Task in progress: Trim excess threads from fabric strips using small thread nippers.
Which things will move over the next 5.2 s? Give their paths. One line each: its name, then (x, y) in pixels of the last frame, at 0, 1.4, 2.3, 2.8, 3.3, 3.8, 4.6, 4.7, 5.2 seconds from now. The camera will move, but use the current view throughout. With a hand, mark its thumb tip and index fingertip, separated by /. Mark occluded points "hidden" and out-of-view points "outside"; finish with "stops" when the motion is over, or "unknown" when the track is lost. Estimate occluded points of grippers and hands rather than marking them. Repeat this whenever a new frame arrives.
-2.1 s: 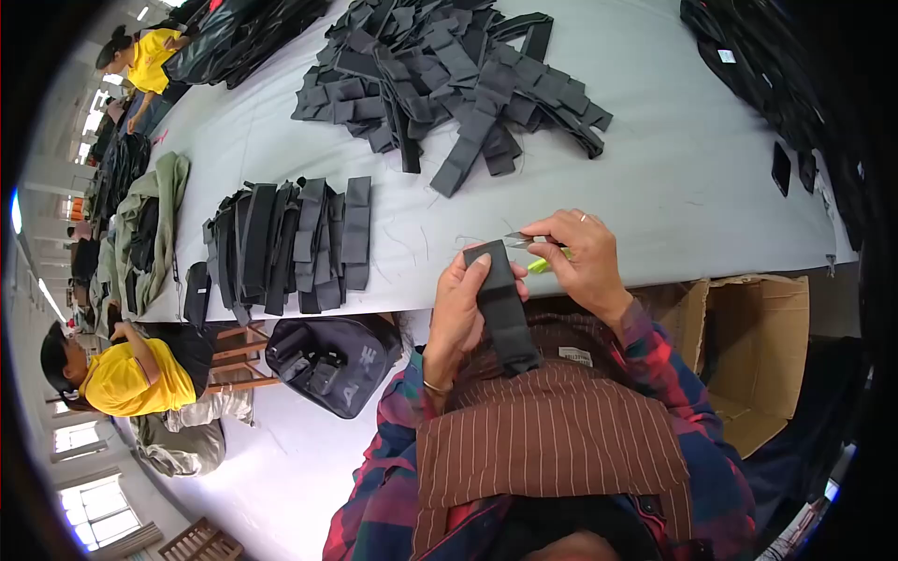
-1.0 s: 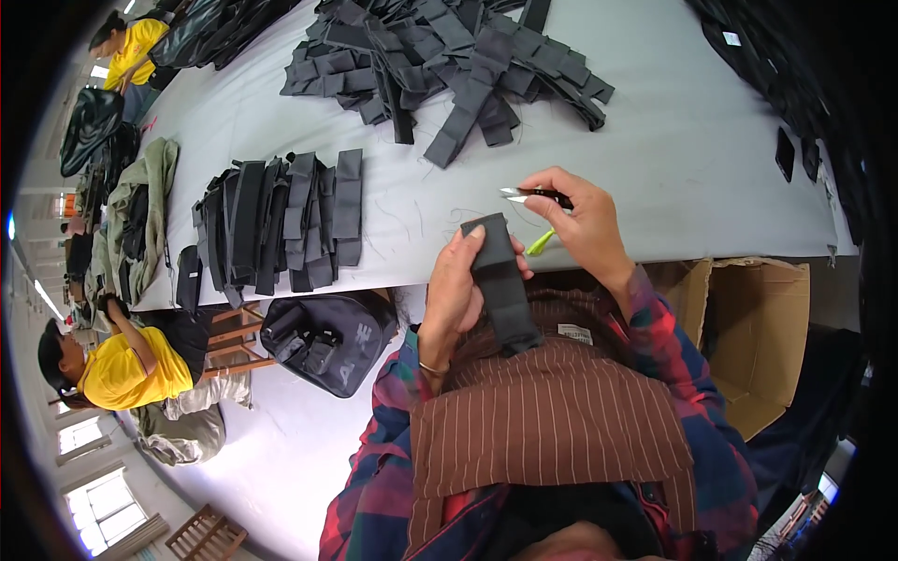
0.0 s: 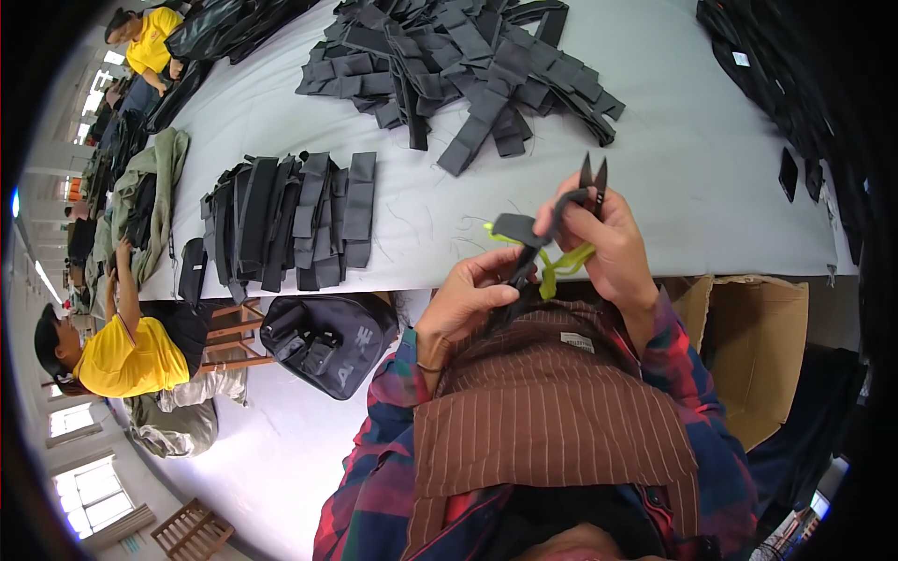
black thread nippers with neon green ribbon: (591, 194) (542, 262) (555, 236) (535, 242) (531, 241) hidden hidden hidden (512, 227)
dark gray fabric strip: (526, 255) (494, 256) (466, 233) (463, 229) (463, 229) (469, 233) (469, 236) (469, 236) (460, 227)
left hand: (509, 286)/(530, 259) (489, 250)/(464, 210) (469, 236)/(421, 195) (483, 246)/(424, 199) (483, 249)/(424, 202) (498, 255)/(437, 205) (498, 256)/(438, 207) (500, 256)/(440, 207) (487, 244)/(435, 200)
right hand: (565, 197)/(560, 200) (530, 276)/(505, 245) (546, 243)/(544, 215) (534, 249)/(538, 239) (529, 247)/(532, 234) (514, 245)/(512, 235) (516, 245)/(516, 237) (517, 245)/(515, 237) (520, 237)/(516, 230)

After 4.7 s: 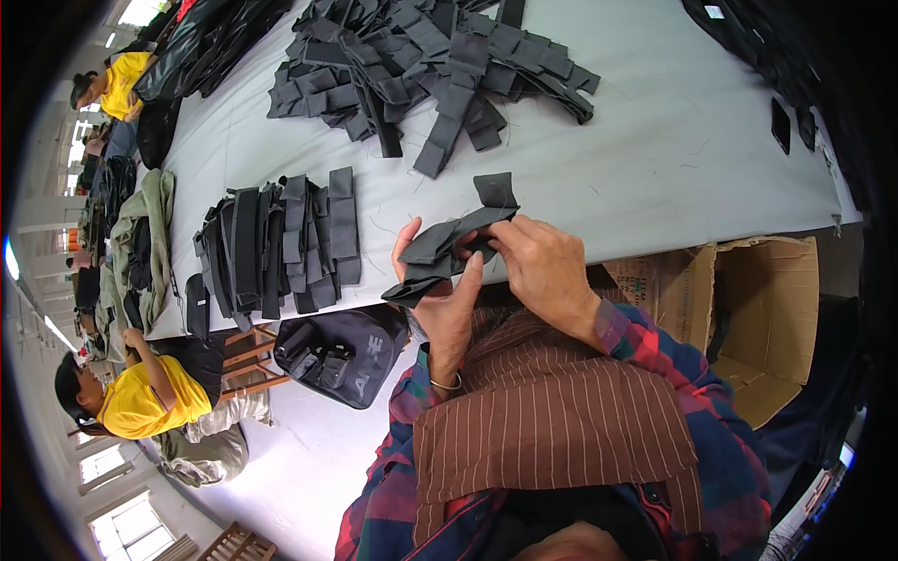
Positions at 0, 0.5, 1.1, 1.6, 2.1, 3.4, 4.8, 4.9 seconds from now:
black thread nippers with neon green ribbon: hidden (492, 227) (513, 217) (483, 212) (507, 278) (501, 248) (539, 182) (539, 183)
dark gray fabric strip: (449, 243) (437, 236) (476, 261) (497, 277) (496, 291) (484, 269) (496, 246) (497, 247)
left hand: (482, 259)/(414, 219) (466, 250)/(407, 213) (461, 246)/(433, 214) (489, 260)/(467, 222) (483, 265)/(474, 241) (487, 276)/(471, 228) (492, 260)/(487, 240) (488, 254)/(482, 234)
right hand: (500, 244)/(497, 236) (501, 237)/(496, 229) (517, 221)/(504, 202) (497, 216)/(482, 200) (514, 269)/(495, 260) (505, 250)/(498, 242) (512, 197)/(522, 189) (511, 198)/(520, 190)

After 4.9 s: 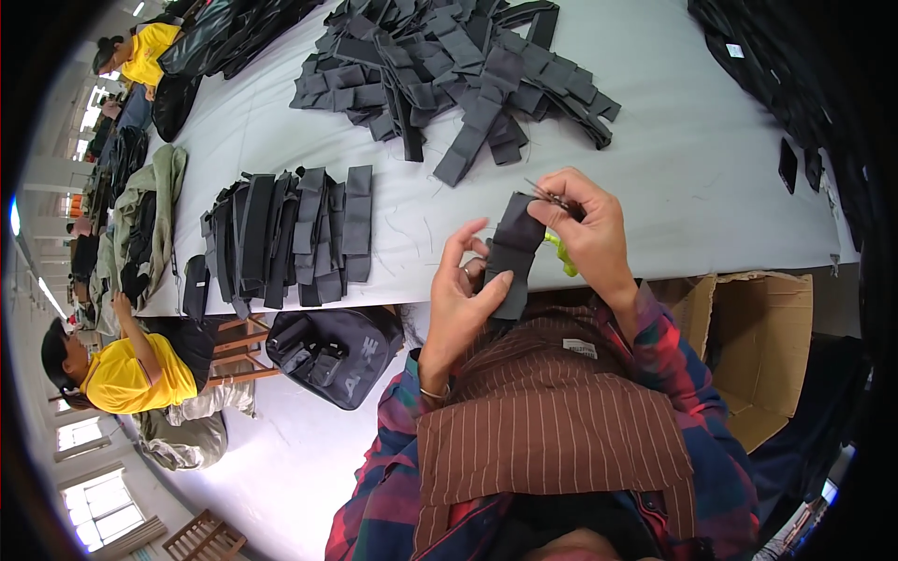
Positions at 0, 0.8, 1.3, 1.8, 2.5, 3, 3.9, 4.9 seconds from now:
black thread nippers with neon green ribbon: (558, 201) (537, 241) (526, 239) (528, 241) (561, 226) (543, 258) (524, 259) (524, 253)
dark gray fabric strip: (512, 258) (497, 269) (503, 274) (502, 278) (492, 266) (477, 241) (469, 231) (482, 248)
left hand: (502, 264)/(498, 245) (485, 245)/(495, 241) (494, 254)/(502, 255) (494, 257)/(502, 259) (473, 255)/(474, 245) (478, 268)/(460, 267) (482, 265)/(461, 266) (488, 271)/(472, 271)
right hand: (531, 212)/(540, 206) (533, 255)/(523, 233) (532, 244)/(525, 226) (534, 246)/(526, 229) (550, 236)/(547, 219) (536, 266)/(530, 248) (528, 267)/(530, 255) (504, 263)/(501, 249)

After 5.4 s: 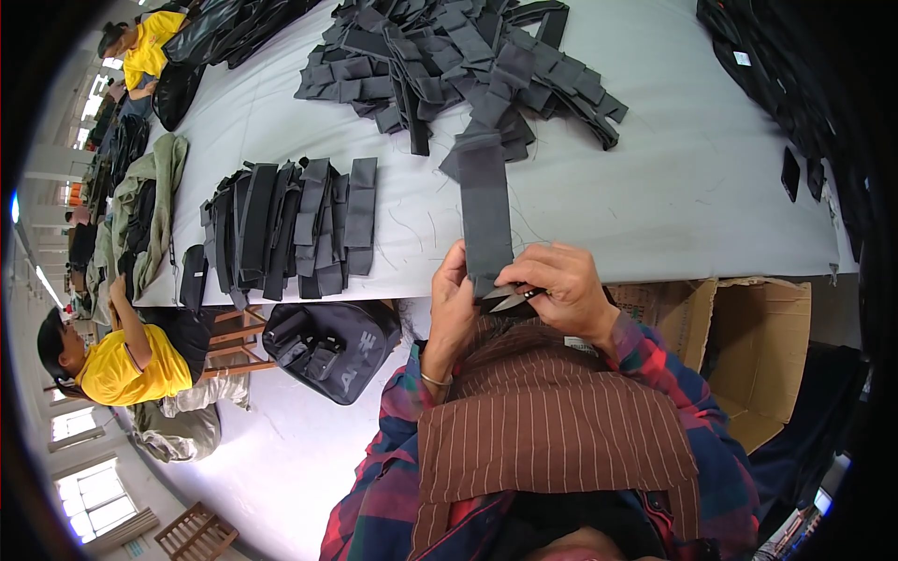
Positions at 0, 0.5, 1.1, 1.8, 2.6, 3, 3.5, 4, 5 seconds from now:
black thread nippers with neon green ribbon: (519, 296) (545, 266) (550, 244) (519, 256) (578, 213) (547, 226) (542, 246) (567, 248) (539, 258)
dark gray fabric strip: (487, 231) (480, 239) (486, 241) (501, 241) (485, 240) (514, 228) (491, 256) (494, 249) (498, 249)
left hand: (487, 268)/(489, 249) (482, 261)/(486, 244) (491, 264)/(490, 243) (506, 271)/(508, 256) (496, 277)/(494, 262) (519, 291)/(507, 266) (496, 242)/(482, 219) (500, 241)/(495, 219) (501, 245)/(500, 218)
right hand: (533, 283)/(506, 277) (526, 282)/(518, 256) (537, 251)/(538, 233) (520, 262)/(520, 246) (556, 223)/(559, 210) (522, 242)/(525, 191) (523, 259)/(509, 226) (565, 248)/(564, 231) (546, 257)/(542, 254)

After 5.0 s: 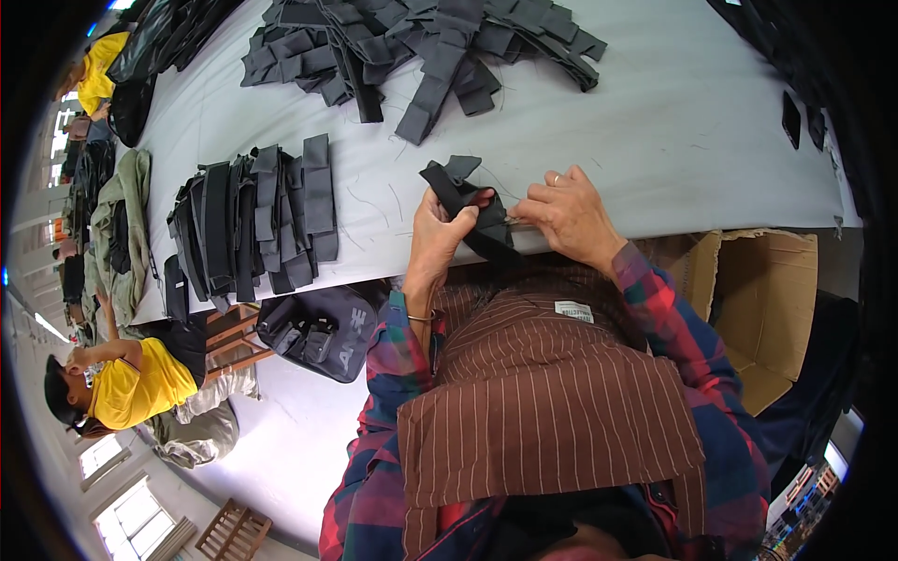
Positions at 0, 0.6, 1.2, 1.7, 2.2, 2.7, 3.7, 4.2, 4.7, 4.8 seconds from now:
black thread nippers with neon green ribbon: (519, 219) (518, 220) hidden hidden hidden hidden (571, 176) (567, 177) stops
dark gray fabric strip: (471, 213) (469, 215) (467, 214) (467, 213) (467, 213) (466, 215) (186, 197) (176, 248) stops
right hand: (527, 217)/(522, 214) (530, 218)/(526, 217) (506, 233)/(512, 227) (505, 233)/(511, 229) (505, 236)/(510, 232) (500, 235)/(504, 232) (572, 179)/(564, 170) (567, 178)/(563, 171) (557, 182)/(559, 170) (556, 183)/(558, 171)

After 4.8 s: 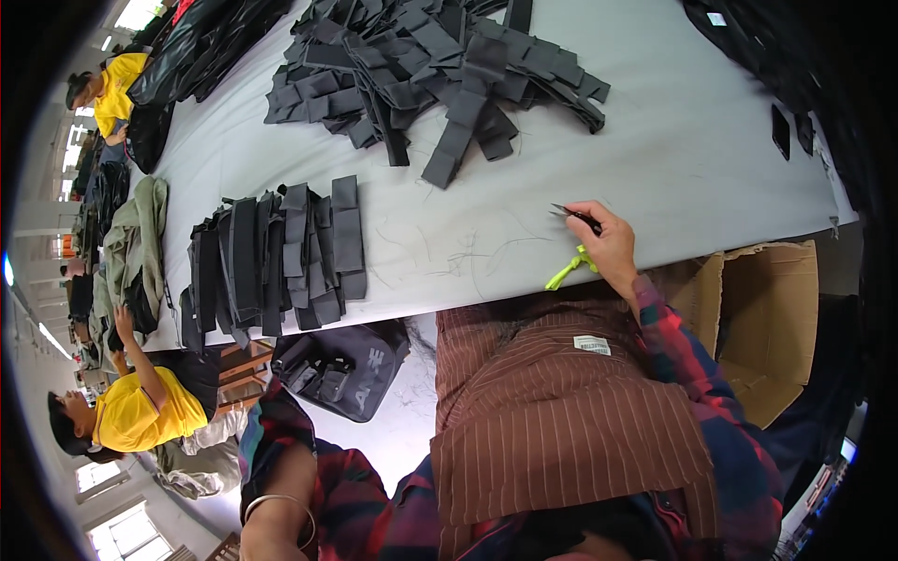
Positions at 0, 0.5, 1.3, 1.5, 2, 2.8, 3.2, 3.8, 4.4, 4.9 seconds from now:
black thread nippers with neon green ribbon: (581, 219) (587, 214) (588, 201) (588, 206) (586, 216) (568, 120) (571, 193) (548, 222) (547, 222) (535, 233)
dark gray fabric strip: (464, 119) (464, 119) (464, 119) (464, 119) (483, 122) (510, 169) (502, 232) (501, 270) (512, 277) (515, 280)
right hand: (572, 221)/(573, 209) (577, 216)/(577, 204) (592, 204)/(584, 195) (590, 212)/(583, 202) (583, 217)/(578, 208) (569, 127)/(566, 120) (562, 194)/(554, 181) (541, 226)/(534, 208) (548, 222)/(546, 206) (533, 236)/(529, 220)

